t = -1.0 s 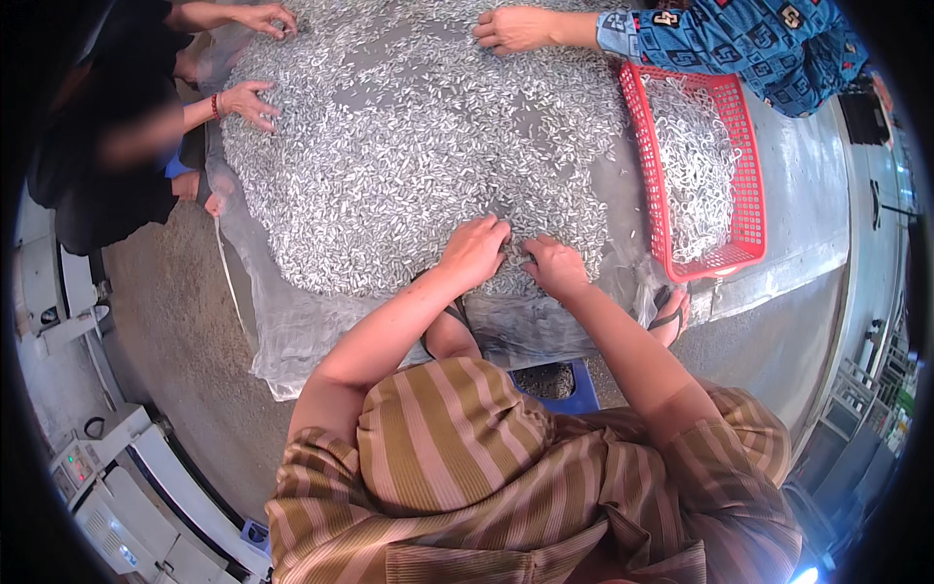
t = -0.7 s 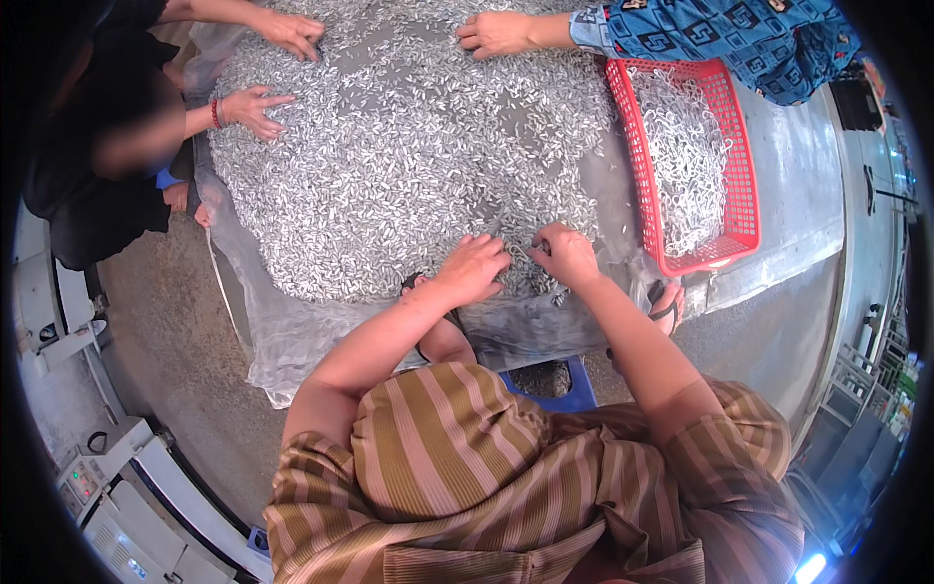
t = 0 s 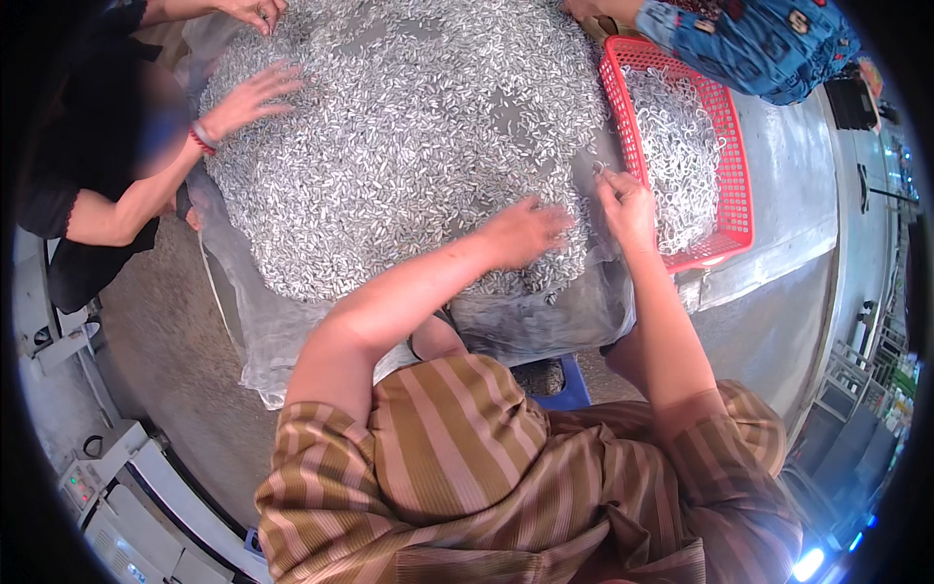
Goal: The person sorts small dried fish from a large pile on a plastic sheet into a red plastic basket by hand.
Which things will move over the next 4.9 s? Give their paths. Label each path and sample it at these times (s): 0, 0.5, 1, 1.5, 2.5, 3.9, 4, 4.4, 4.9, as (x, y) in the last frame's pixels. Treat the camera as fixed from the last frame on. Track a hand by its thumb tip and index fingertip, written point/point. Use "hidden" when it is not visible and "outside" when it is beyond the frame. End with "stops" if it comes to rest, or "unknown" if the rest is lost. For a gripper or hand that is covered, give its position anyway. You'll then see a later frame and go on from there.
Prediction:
small white dried fish: (600, 169) (631, 163) hidden hidden hidden hidden hidden hidden hidden
left hand: (544, 251)/(560, 243) (430, 159)/(434, 145) (409, 165)/(415, 151) (425, 203)/(428, 188) (412, 276)/(411, 263) (407, 296)/(395, 286) (404, 294)/(390, 284) (364, 259)/(368, 269) (394, 288)/(390, 291)
right hand: (600, 180)/(602, 171) (632, 174)/(635, 160) (660, 182)/(674, 165) (646, 193)/(664, 185) (434, 289)/(422, 267) (423, 294)/(422, 286) (421, 294)/(423, 286) (441, 312)/(421, 291) (429, 286)/(428, 271)

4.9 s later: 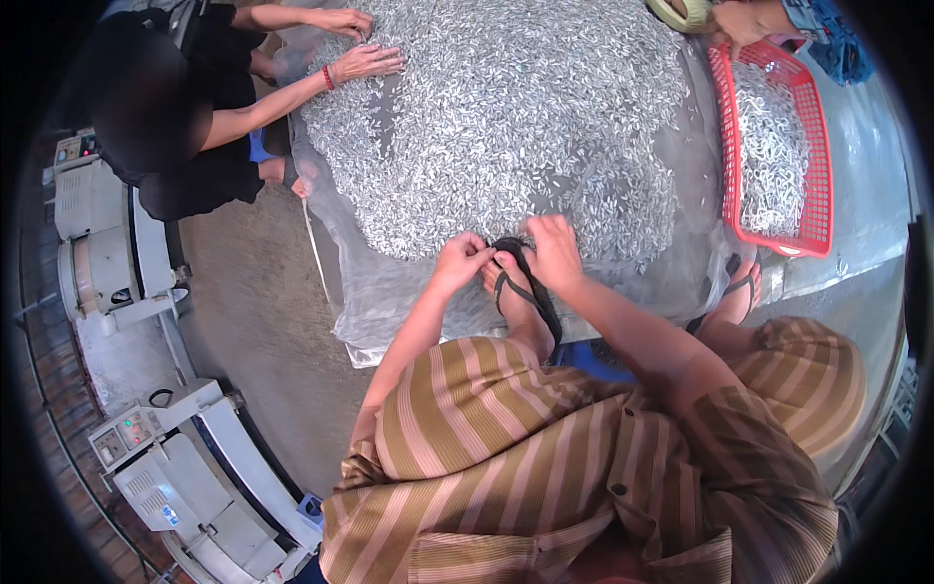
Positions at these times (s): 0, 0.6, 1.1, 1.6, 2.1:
black flip-flop: (525, 289) (495, 235) (506, 102) (525, 169) (442, 280)
left hand: (493, 252)/(488, 256) (446, 188)/(442, 172) (413, 54)/(415, 22) (446, 126)/(457, 99) (350, 276)/(328, 260)
right hand: (526, 249)/(525, 235) (613, 215)/(618, 206) (619, 212)/(623, 202) (640, 220)/(658, 218) (708, 241)/(755, 255)

